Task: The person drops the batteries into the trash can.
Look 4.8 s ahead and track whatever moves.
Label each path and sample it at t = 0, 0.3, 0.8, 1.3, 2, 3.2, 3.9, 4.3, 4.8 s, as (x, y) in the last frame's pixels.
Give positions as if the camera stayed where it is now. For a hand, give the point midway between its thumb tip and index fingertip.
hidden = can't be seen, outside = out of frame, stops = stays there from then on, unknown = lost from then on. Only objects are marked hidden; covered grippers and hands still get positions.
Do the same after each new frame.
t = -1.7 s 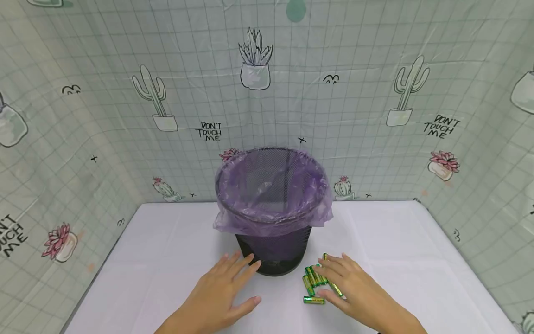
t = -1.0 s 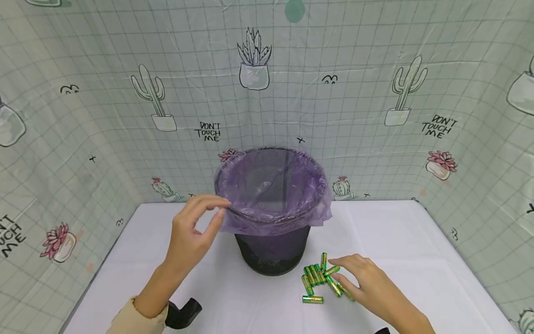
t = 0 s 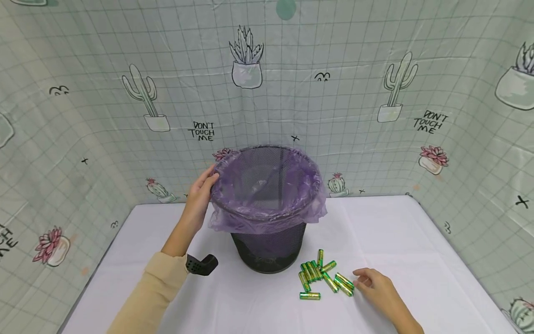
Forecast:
green and gold battery: (345, 280) (345, 280) (344, 279) (346, 273) (338, 226) (293, 207) hidden hidden hidden
right hand: (354, 277) (354, 283) (350, 282) (353, 279) (346, 234) (296, 210) (300, 209) (323, 214) (342, 232)

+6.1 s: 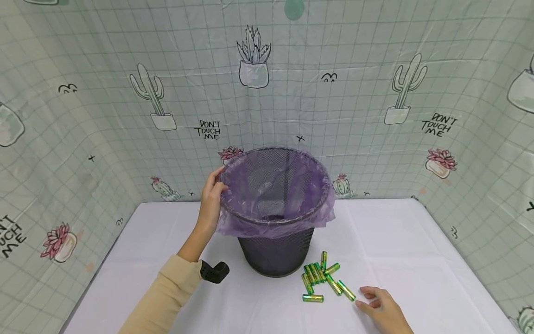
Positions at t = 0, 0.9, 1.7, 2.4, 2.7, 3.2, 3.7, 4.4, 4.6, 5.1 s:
green and gold battery: (346, 290) (347, 290) (347, 289) (350, 273) (348, 249) (334, 213) (304, 205) hidden hidden hidden
right hand: (358, 293) (353, 297) (352, 294) (359, 275) (358, 253) (346, 222) (317, 210) (313, 206) (323, 207) (340, 229)

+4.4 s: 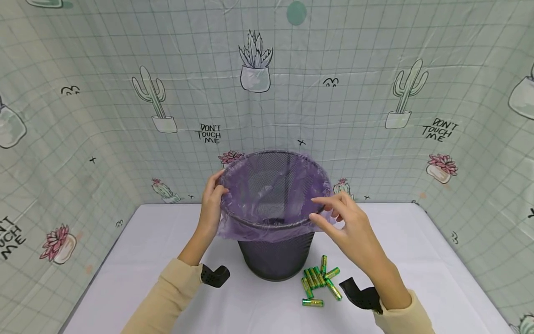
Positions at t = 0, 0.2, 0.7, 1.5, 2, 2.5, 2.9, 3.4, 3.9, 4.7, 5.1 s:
green and gold battery: (334, 289) (334, 289) (334, 289) (334, 289) (334, 289) (334, 290) (333, 289) (334, 289) (340, 279) (349, 252) (338, 225)
right hand: (314, 210) (324, 211) (341, 234) (342, 278) (342, 297) (341, 298) (341, 298) (342, 298) (347, 287) (355, 249) (346, 223)

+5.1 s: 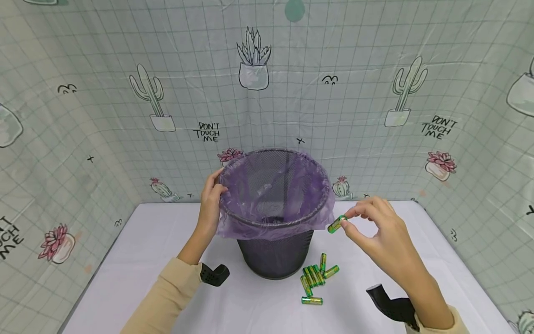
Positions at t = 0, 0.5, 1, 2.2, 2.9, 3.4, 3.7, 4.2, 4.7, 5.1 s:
green and gold battery: (337, 224) (308, 201) (297, 213) hidden hidden hidden hidden hidden hidden hidden
right hand: (345, 222) (318, 200) (304, 206) (343, 229) (336, 257) (331, 268) (329, 272) (331, 278) (335, 276) (337, 269)

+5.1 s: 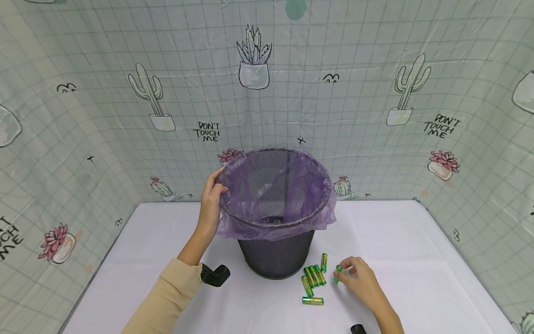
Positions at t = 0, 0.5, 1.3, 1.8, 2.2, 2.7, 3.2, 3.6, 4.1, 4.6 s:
green and gold battery: (337, 274) (338, 258) (328, 232) (320, 222) (314, 213) (307, 204) (299, 200) hidden hidden hidden
right hand: (338, 269) (338, 253) (331, 229) (322, 222) (315, 212) (310, 205) (301, 203) (303, 205) (314, 216) (324, 239)

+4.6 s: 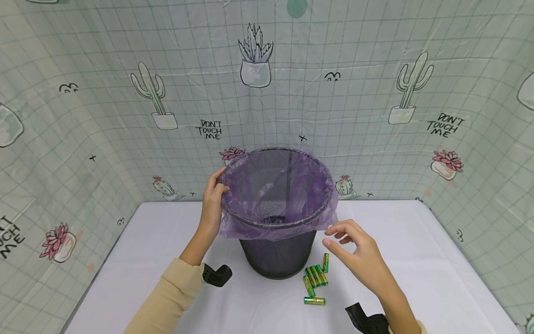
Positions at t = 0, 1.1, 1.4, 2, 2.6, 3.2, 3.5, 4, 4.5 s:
green and gold battery: (315, 301) (315, 301) (315, 301) (313, 299) (314, 297) (318, 277) (321, 264) (328, 235) (323, 204)
right hand: (327, 237) (322, 289) (319, 298) (320, 300) (320, 300) (323, 280) (326, 268) (336, 244) (331, 213)

